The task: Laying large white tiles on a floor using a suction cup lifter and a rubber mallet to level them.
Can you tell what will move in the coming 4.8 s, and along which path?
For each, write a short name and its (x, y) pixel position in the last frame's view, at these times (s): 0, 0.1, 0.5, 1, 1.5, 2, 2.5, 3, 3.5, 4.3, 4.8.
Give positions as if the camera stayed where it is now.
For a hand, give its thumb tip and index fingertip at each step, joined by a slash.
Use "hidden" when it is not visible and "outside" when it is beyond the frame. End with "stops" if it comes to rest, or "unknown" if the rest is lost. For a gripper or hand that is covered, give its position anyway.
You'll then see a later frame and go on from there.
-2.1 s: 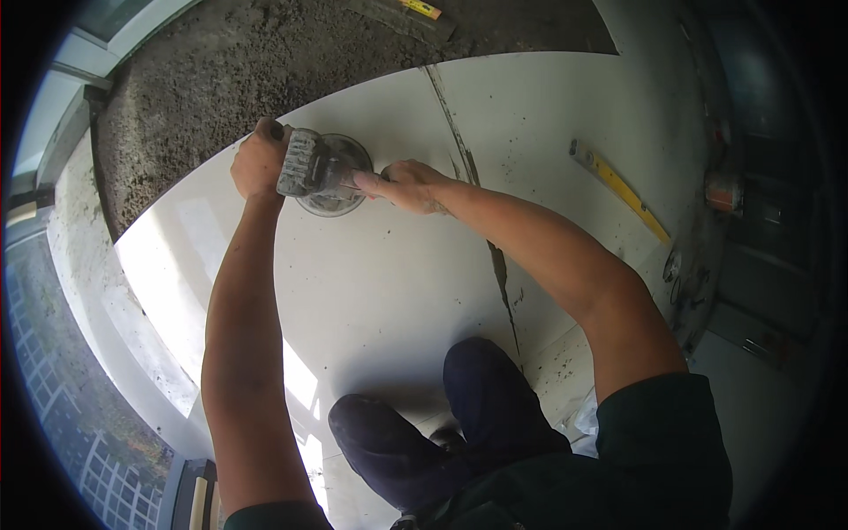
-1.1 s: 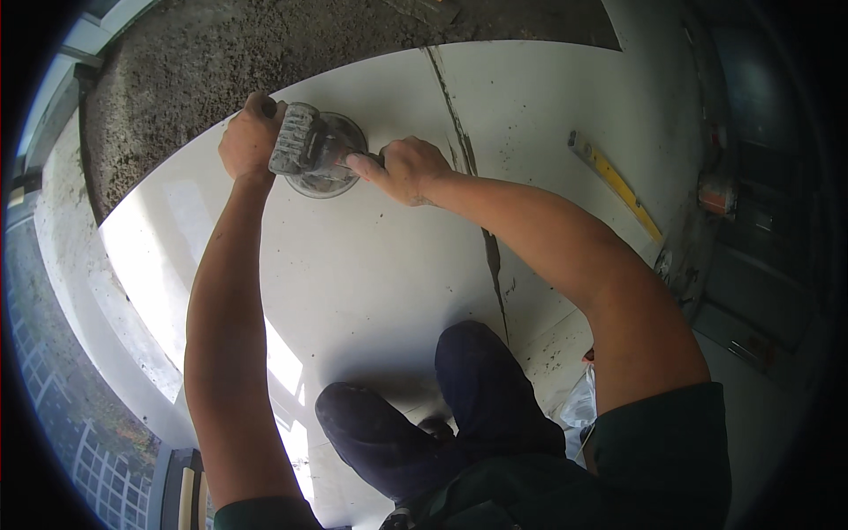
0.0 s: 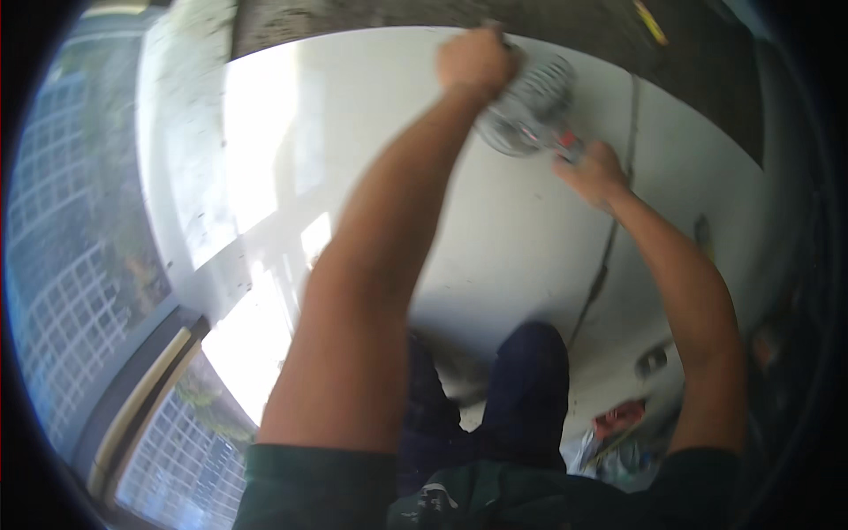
grey handheld suction cup tile vibrator: (527, 109) (535, 109) (515, 113) (465, 121) (278, 132) (289, 134) (289, 134) (291, 130) (290, 130) (287, 135) (288, 138)
left hand: (515, 56)/(492, 43) (515, 52)/(498, 45) (474, 64)/(457, 63) (421, 88)/(409, 93) (245, 116)/(243, 122) (250, 117)/(249, 122) stops
right hand: (552, 161)/(573, 170) (555, 159)/(570, 162) (562, 157)/(567, 142) (527, 149)/(536, 137) (328, 138)/(345, 128) (320, 162)/(363, 132) (308, 146)/(366, 139) (310, 138)/(367, 130) (309, 136)/(368, 127) (309, 143)/(366, 133) (306, 147)/(364, 137)

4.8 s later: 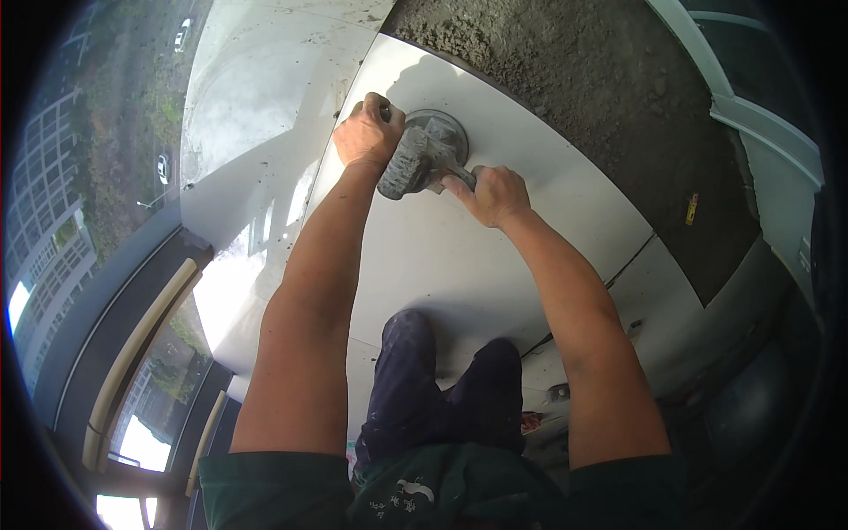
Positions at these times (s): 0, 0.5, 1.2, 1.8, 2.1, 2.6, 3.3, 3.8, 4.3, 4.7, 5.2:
grey handheld suction cup tile vibrator: (421, 154) (423, 156) (424, 157) (423, 156) (423, 156) (425, 150) (434, 131) (437, 123) (450, 112) (449, 118) (429, 215)
right hand: (444, 183)/(482, 192) (446, 185)/(482, 193) (446, 186)/(481, 192) (445, 185)/(481, 192) (445, 185)/(481, 192) (444, 198)/(476, 183) (467, 180)/(490, 164) (472, 162)/(495, 167) (485, 155)/(497, 157) (487, 171)/(494, 166) (454, 268)/(462, 256)

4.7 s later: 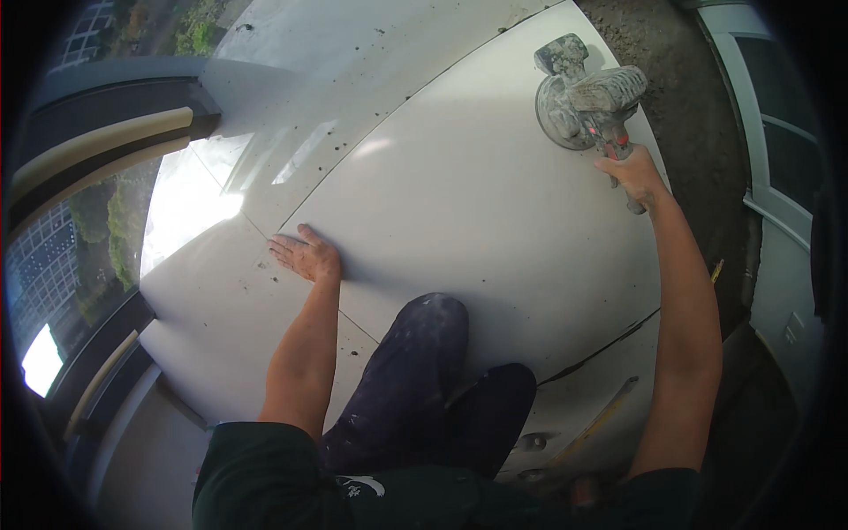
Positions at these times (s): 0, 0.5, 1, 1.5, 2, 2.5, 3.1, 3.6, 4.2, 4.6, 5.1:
grey handheld suction cup tile vibrator: (590, 101) (522, 188) (386, 247) (388, 244) (393, 245) (392, 248) (391, 247) (393, 246) (389, 245) (389, 235) (488, 126)
left hand: (308, 222)/(275, 232) (411, 139)/(374, 110) (353, 207)/(342, 211) (352, 204)/(345, 208) (357, 205)/(351, 211) (355, 204)/(350, 210) (355, 204)/(349, 211) (355, 203)/(350, 211) (349, 201)/(343, 207) (358, 180)/(350, 184) (470, 64)/(453, 66)
right hand: (605, 163)/(609, 164) (531, 255)/(538, 247) (433, 283)/(446, 270) (411, 278)/(452, 271) (415, 274)/(458, 273) (414, 275)/(456, 273) (413, 275)/(455, 274) (414, 275)/(457, 273) (420, 285)/(449, 273) (431, 283)/(437, 273) (515, 194)/(521, 193)

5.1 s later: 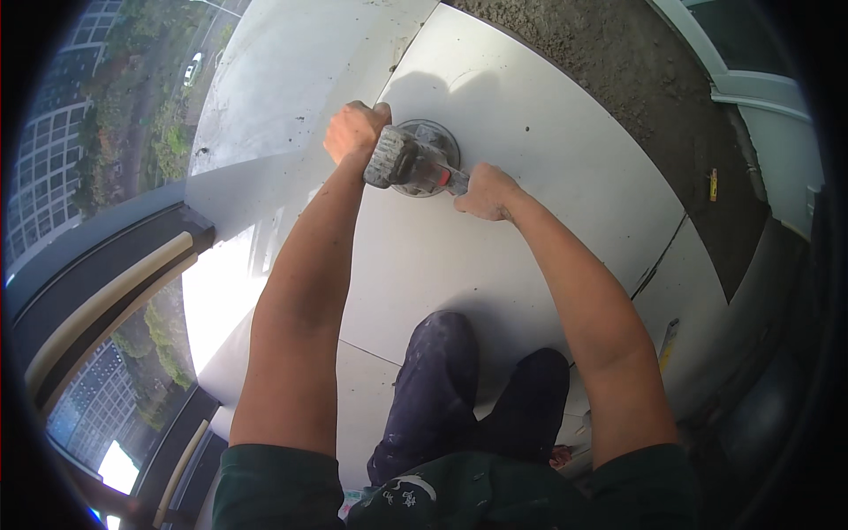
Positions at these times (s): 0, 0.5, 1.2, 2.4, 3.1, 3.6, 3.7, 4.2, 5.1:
grey handheld suction cup tile vibrator: (415, 159) (417, 165) (421, 171) (423, 173) (419, 173) (415, 166) (391, 162) (462, 203) (594, 229)
left hand: (376, 115)/(367, 120) (379, 119)/(371, 129) (382, 125)/(375, 137) (386, 126)/(380, 136) (381, 123)/(375, 135) (377, 111)/(367, 123) (363, 110)/(352, 124) (436, 149)/(416, 151) (602, 176)/(585, 173)
right hand: (461, 207)/(471, 201) (440, 196)/(474, 203) (445, 202)/(479, 211) (450, 205)/(480, 210) (442, 212)/(473, 208) (449, 209)/(469, 202) (436, 201)/(453, 192) (510, 255)/(505, 252) (599, 275)/(600, 275)

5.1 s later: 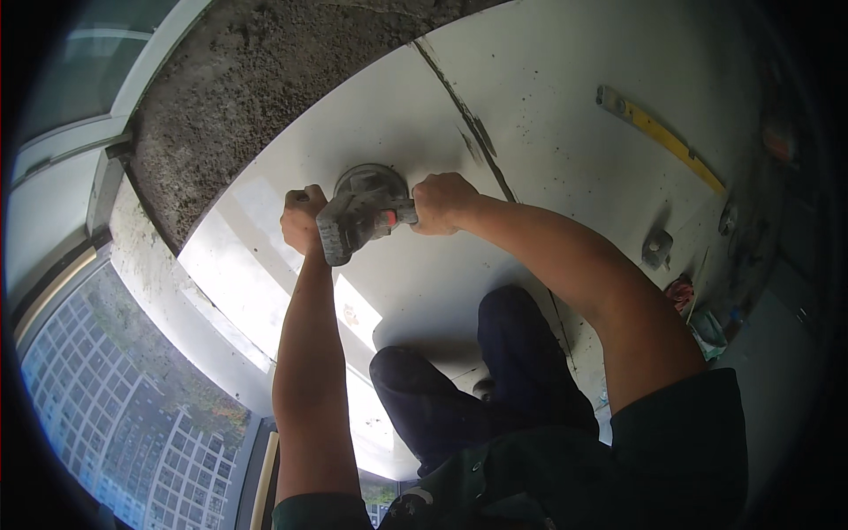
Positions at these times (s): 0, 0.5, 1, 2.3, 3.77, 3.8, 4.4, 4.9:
grey handheld suction cup tile vibrator: (363, 212) (365, 214) (366, 217) (369, 217) (399, 251) (403, 261) (413, 296) (410, 300)
left hand: (308, 190)/(308, 198) (310, 198)/(312, 208) (314, 203)/(315, 211) (318, 202)/(319, 208) (345, 226)/(340, 232) (352, 242)/(347, 246) (365, 288)/(364, 289) (362, 291)/(362, 293)
right hand: (418, 224)/(433, 209) (393, 229)/(441, 223) (398, 231)/(440, 221) (403, 233)/(442, 219) (454, 260)/(460, 244) (459, 270)/(463, 253) (459, 307)/(472, 282) (441, 313)/(477, 291)

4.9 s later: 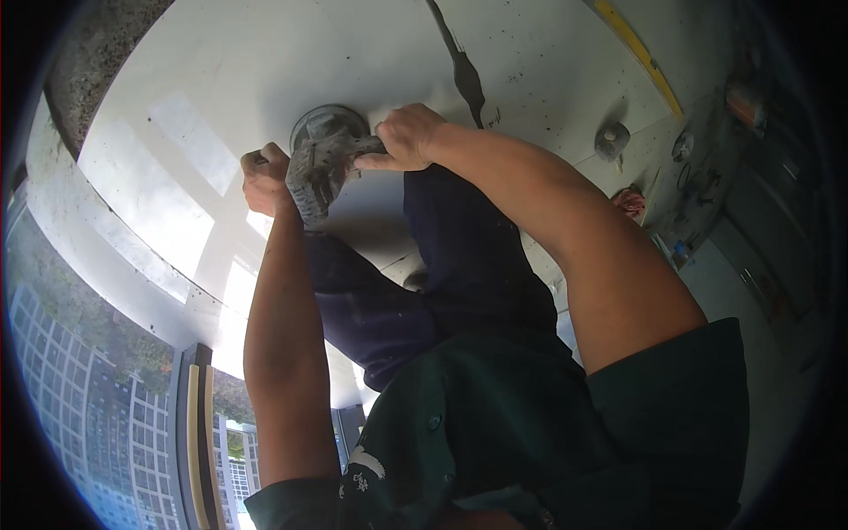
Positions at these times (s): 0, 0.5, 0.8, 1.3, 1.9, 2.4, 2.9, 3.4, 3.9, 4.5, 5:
grey handheld suction cup tile vibrator: (323, 158) (325, 159) (325, 160) (324, 159) (325, 148) (315, 164) (368, 132) (429, 101) (331, 99) (310, 143) (268, 225)
left hand: (266, 152)/(267, 158) (266, 152)/(268, 159) (266, 153)/(267, 158) (267, 152)/(267, 157) (269, 130)/(258, 138) (242, 125)/(235, 131) (296, 108)/(294, 107) (338, 276)/(305, 289) (327, 286)/(300, 298) (286, 301)/(262, 319) (263, 312)/(243, 325)
right hand: (361, 168)/(406, 147) (363, 170)/(404, 147) (362, 170)/(404, 145) (362, 169)/(403, 146) (368, 159)/(406, 135) (374, 152)/(389, 121) (376, 169)/(388, 146) (412, 123)/(427, 108) (402, 114)/(404, 99) (376, 159)/(377, 151) (328, 222)/(326, 201)

